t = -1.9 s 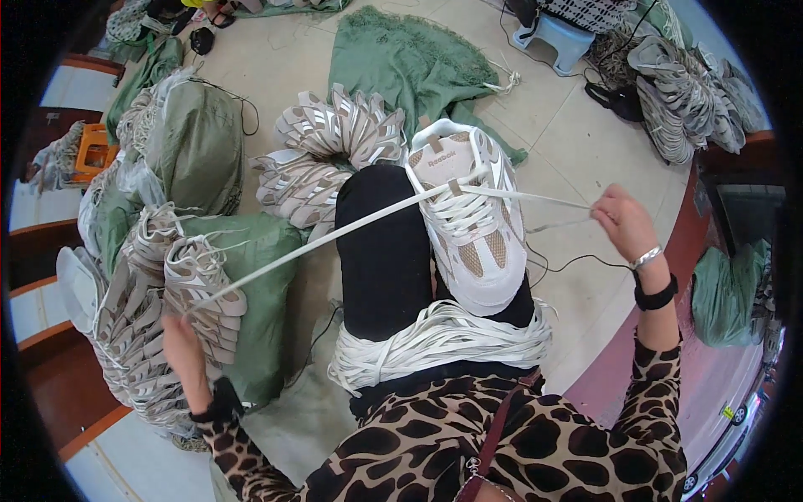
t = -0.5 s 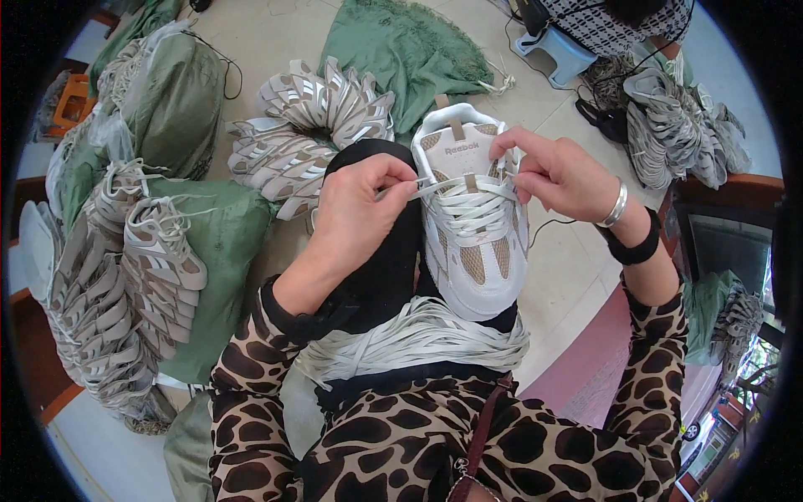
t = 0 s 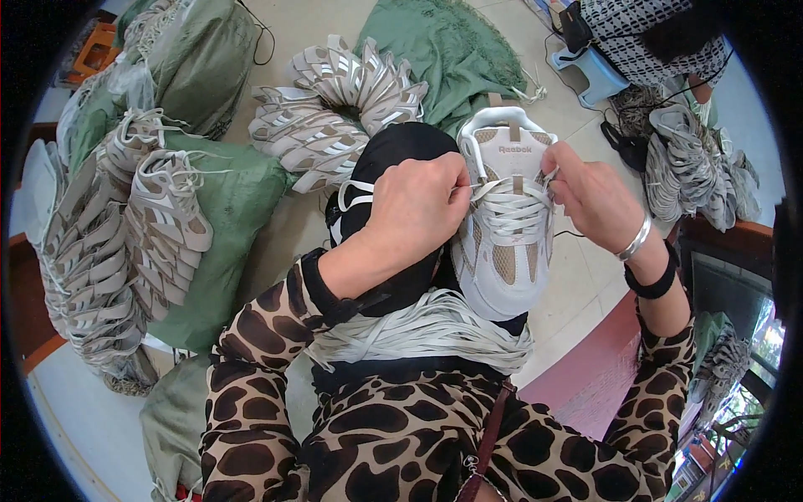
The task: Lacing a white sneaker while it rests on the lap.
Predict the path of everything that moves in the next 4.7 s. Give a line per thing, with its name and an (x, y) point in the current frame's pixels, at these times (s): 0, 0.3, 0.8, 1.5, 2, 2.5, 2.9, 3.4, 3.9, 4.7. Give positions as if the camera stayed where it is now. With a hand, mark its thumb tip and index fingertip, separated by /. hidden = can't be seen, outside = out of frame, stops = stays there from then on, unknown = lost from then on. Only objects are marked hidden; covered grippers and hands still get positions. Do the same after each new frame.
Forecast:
flat white shoelace: (512, 211) (512, 210) (501, 216) (498, 205) (496, 203) (497, 207) (498, 204) (528, 204) (498, 208) (502, 200)
left hand: (463, 189)/(454, 188) (469, 184)/(463, 183) (470, 193)/(468, 182) (506, 43)/(503, 47) outside (497, 141)/(472, 134) (462, 153)/(456, 137) (474, 203)/(480, 192) (446, 153)/(439, 144) (523, 13)/(539, 52)
right hand: (561, 184)/(553, 168) (557, 186)/(552, 167) (546, 213)/(553, 184) (502, 37)/(495, 49) (536, 8)/(503, 28) outside outside (626, 18)/(614, 35) outside (549, 94)/(525, 112)

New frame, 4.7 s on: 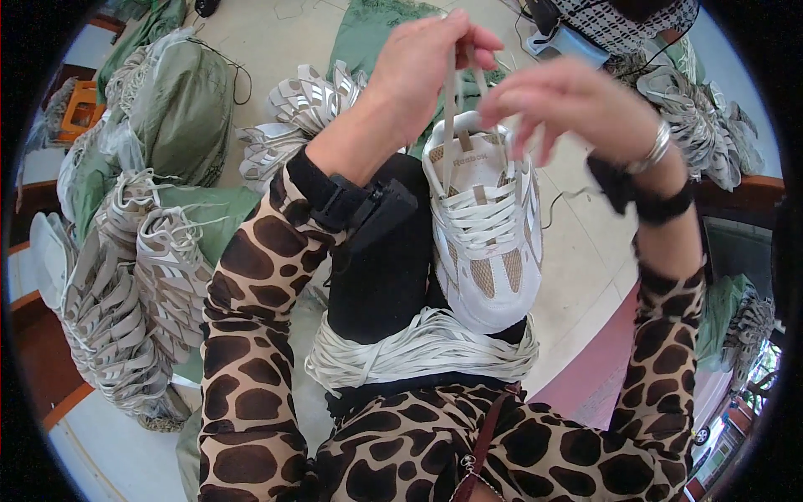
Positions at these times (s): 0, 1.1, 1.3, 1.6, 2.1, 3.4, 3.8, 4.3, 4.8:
left hand: (467, 13)/(493, 51) (232, 197)/(235, 175) (338, 167)/(343, 139) (417, 189)/(422, 188) (435, 197)/(432, 203) (476, 98)/(471, 104) outside outside (384, 149)/(393, 156)
right hand: (507, 98)/(489, 120) (589, 170)/(582, 194) (546, 183)/(551, 208) (537, 186)/(548, 199) (542, 181)/(554, 191) (501, 83)/(502, 85) outside/(467, 5) outside (593, 129)/(582, 107)

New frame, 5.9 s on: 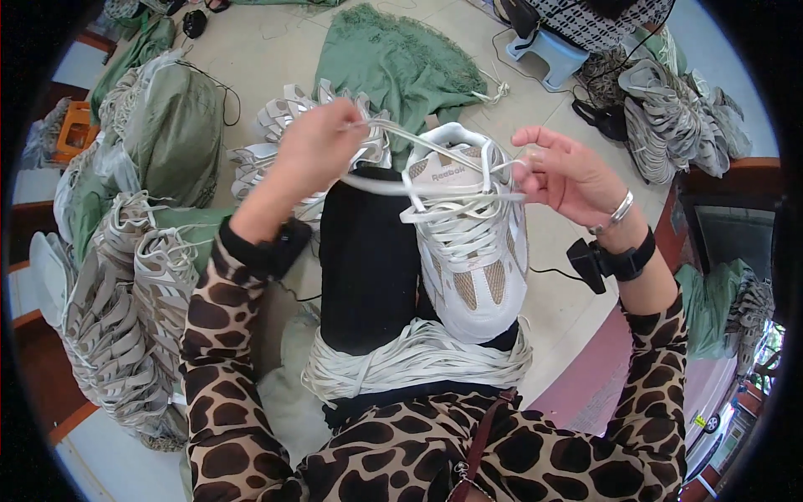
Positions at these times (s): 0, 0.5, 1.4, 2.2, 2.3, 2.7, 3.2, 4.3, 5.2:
white and beige sneaker upper: (467, 233) (467, 234) (465, 236) (444, 246) (451, 244) (467, 244) (468, 239) stops
flat white shoelace: (463, 216) (464, 212) (456, 218) (423, 217) (433, 213) (443, 228) (453, 232) (450, 227) (467, 221)
left hand: (363, 134)/(357, 125) (244, 141)/(265, 139) (194, 181)/(201, 147) (369, 169)/(413, 168) (341, 150)/(375, 144) (277, 159)/(291, 148) (400, 190)/(405, 202) (436, 201)/(439, 184) (388, 89)/(378, 98)
right hand: (533, 149)/(516, 145) (514, 174)/(508, 174) (434, 155)/(425, 163) (441, 213)/(441, 199) (452, 213)/(453, 201) (462, 234)/(460, 225) (465, 268)/(473, 260) (459, 240)/(466, 235) (457, 222)/(458, 213)

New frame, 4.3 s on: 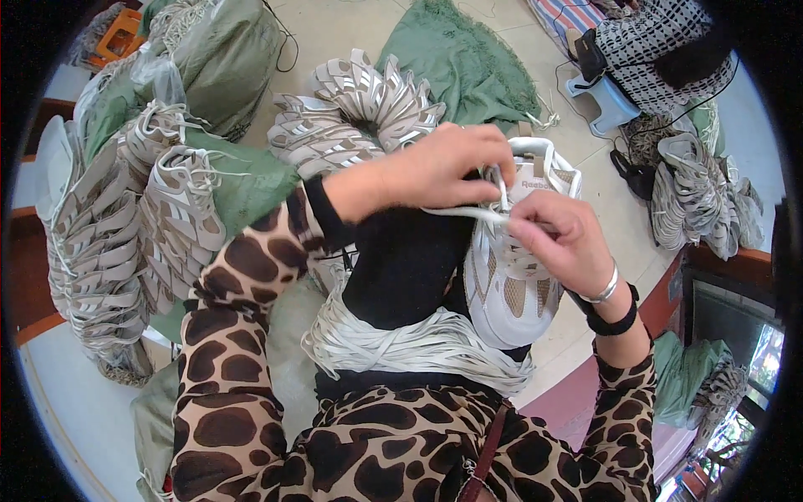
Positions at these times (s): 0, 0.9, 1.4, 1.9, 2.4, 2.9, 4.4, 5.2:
white and beige sneaker upper: (518, 243) (518, 239) (524, 239) (535, 204) (471, 139) (501, 226) hidden hidden
flat white shoelace: (506, 226) (508, 227) (523, 231) (507, 155) (472, 121) (489, 200) hidden hidden
white and beige sneaker upper: hidden hidden hidden (507, 265) (513, 205) (618, 179) (500, 224) (500, 224)
flat white shoelace: hidden hidden hidden hidden hidden hidden (536, 354) (549, 299)
left hand: (494, 199)/(501, 184) (457, 84)/(443, 89) (475, 325)/(504, 298) (494, 286)/(524, 225) (414, 160)/(401, 123) (475, 318)/(514, 284) (509, 364)/(512, 353) (447, 300)/(431, 320)
right hand: (509, 241)/(515, 237) (512, 223)/(514, 216) (559, 271)/(567, 248) (535, 260)/(526, 246) (562, 188)/(555, 185) (594, 192)/(589, 188) (548, 353)/(554, 351) (701, 319)/(704, 309)

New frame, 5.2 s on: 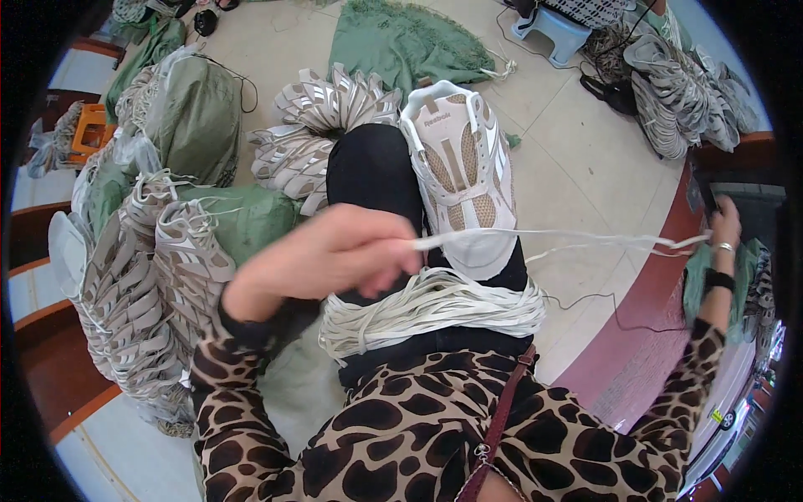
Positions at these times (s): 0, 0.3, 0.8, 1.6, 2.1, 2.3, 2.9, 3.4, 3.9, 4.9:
white and beige sneaker upper: (460, 176) (460, 176) (460, 176) (476, 176) (480, 176) (478, 175) (473, 175) (482, 177) stops
flat white shoelace: (552, 235) (498, 261) (492, 231) (478, 188) (474, 191) (487, 185) (498, 178) (486, 188) (479, 192) (473, 190)
left hand: (402, 252)/(399, 276) (487, 277)/(471, 269) (477, 255)/(464, 246) (465, 203)/(461, 181) (466, 202)/(462, 180) (467, 193)/(457, 177) (444, 195)/(433, 186) (117, 234)/(118, 235) (80, 327)/(81, 314) (437, 203)/(430, 200)
right hand: (737, 219)/(737, 207) (512, 262)/(503, 257) (486, 240)/(488, 242) (493, 188)/(494, 182) (491, 191)/(489, 185) (499, 187)/(498, 183) (628, 161)/(619, 151) (732, 317)/(737, 309) (719, 403)/(723, 394) (527, 201)/(526, 193)

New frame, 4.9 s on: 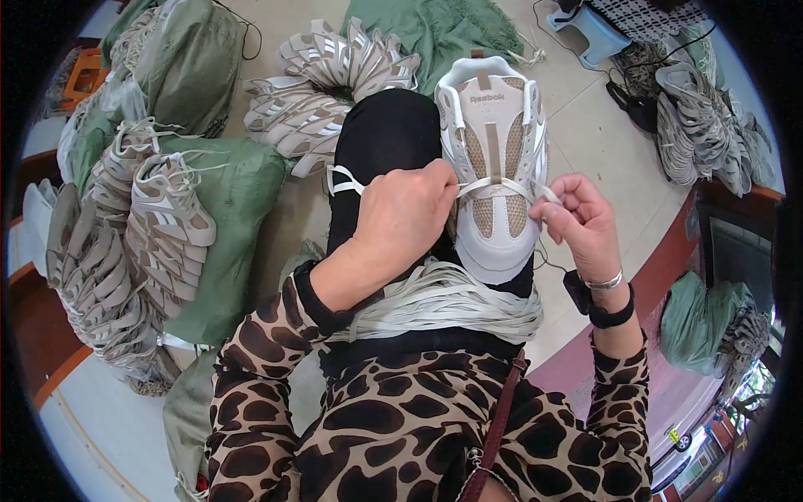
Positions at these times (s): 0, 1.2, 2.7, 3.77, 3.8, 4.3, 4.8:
white and beige sneaker upper: (493, 166) (488, 165) (481, 170) (487, 172) (476, 167) stops
left hand: (451, 190)/(444, 186) (465, 187)/(453, 191) (444, 200)/(456, 181) (457, 203)/(470, 188) stops
right hand: (549, 207)/(549, 197) (523, 187)/(532, 190) (518, 207)/(523, 175) stops

